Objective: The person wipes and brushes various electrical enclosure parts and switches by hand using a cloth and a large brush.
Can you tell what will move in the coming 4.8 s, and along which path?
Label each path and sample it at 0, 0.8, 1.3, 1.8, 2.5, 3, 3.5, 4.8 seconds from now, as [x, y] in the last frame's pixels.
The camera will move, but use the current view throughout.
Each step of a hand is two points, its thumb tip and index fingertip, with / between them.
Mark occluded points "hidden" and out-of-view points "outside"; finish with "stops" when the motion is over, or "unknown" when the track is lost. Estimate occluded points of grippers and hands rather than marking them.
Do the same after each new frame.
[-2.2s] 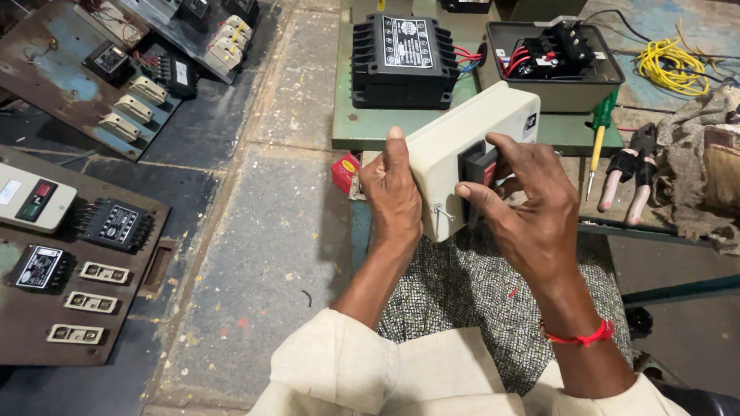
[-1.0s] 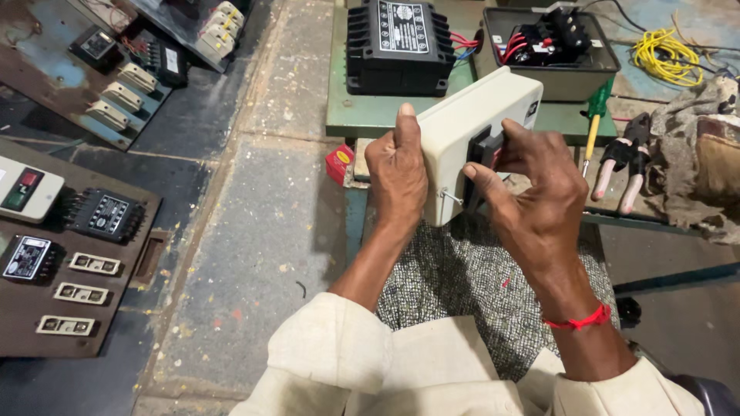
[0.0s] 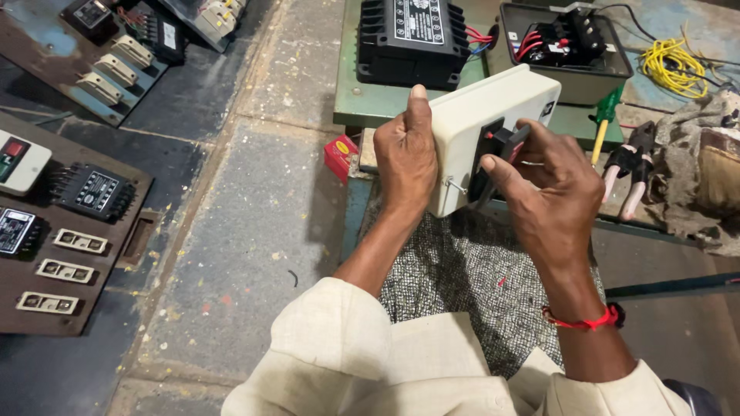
cream enclosure cover: [486, 129] [488, 128] [487, 125] [488, 128] [483, 128] [485, 134] [484, 134] [568, 140]
left hand: [422, 91]/[444, 125] [421, 92]/[445, 130] [423, 93]/[444, 131] [418, 88]/[439, 135] [408, 88]/[432, 129] [413, 91]/[433, 137] [400, 84]/[427, 125] [552, 180]/[502, 200]
right hand: [489, 159]/[519, 118] [482, 161]/[513, 118] [479, 155]/[509, 114] [467, 196]/[505, 147] [471, 190]/[503, 152] [478, 162]/[503, 120] [469, 189]/[500, 153] [611, 189]/[561, 177]

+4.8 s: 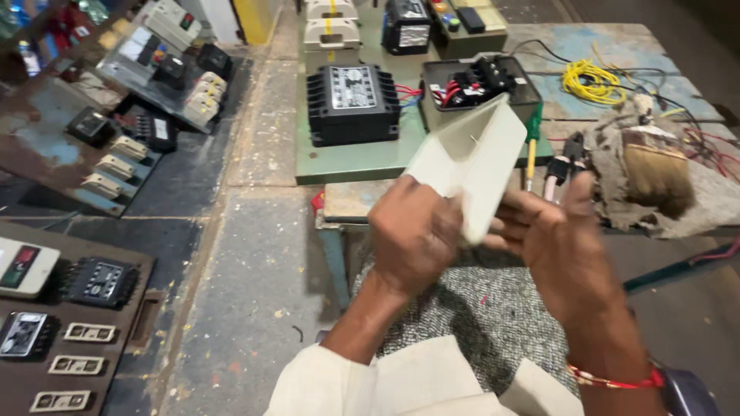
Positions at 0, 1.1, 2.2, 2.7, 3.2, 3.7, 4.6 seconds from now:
cream enclosure cover: [468, 168] [527, 205] [498, 188] [501, 193] [489, 196] [453, 169] [432, 197]
black switch block with red and green buttons: hidden [506, 223] [506, 225] [502, 226] [487, 227] [485, 205] [436, 217]
left hand: [461, 200]/[437, 222] [475, 237]/[476, 205] [454, 207]/[458, 181] [479, 202]/[450, 179] [463, 206]/[441, 186] [465, 201]/[424, 182] [401, 212]/[376, 180]
right hand: [527, 196]/[493, 193] [563, 221]/[544, 216] [562, 214]/[544, 179] [553, 208]/[519, 195] [530, 218]/[512, 199] [478, 231]/[494, 184] [480, 223]/[450, 199]

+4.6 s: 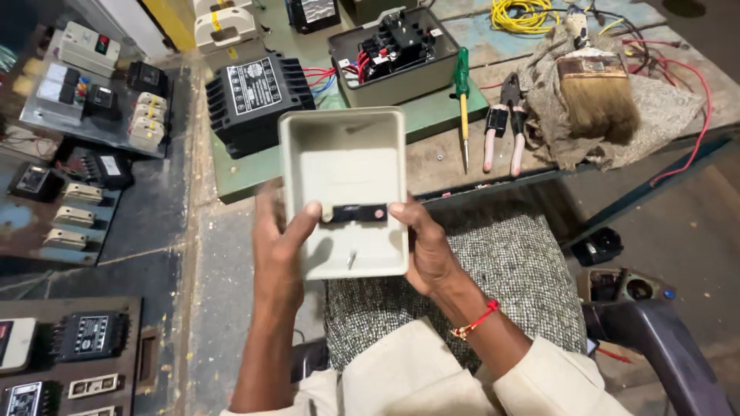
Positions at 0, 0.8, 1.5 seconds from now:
cream enclosure cover: [345, 193] [313, 222] [325, 221]
black switch block with red and green buttons: [354, 213] [320, 235] [318, 238]
left hand: [314, 218]/[287, 188] [288, 244]/[288, 219] [299, 252]/[293, 225]
right hand: [391, 211]/[368, 188] [436, 172]/[435, 164] [410, 160]/[414, 154]

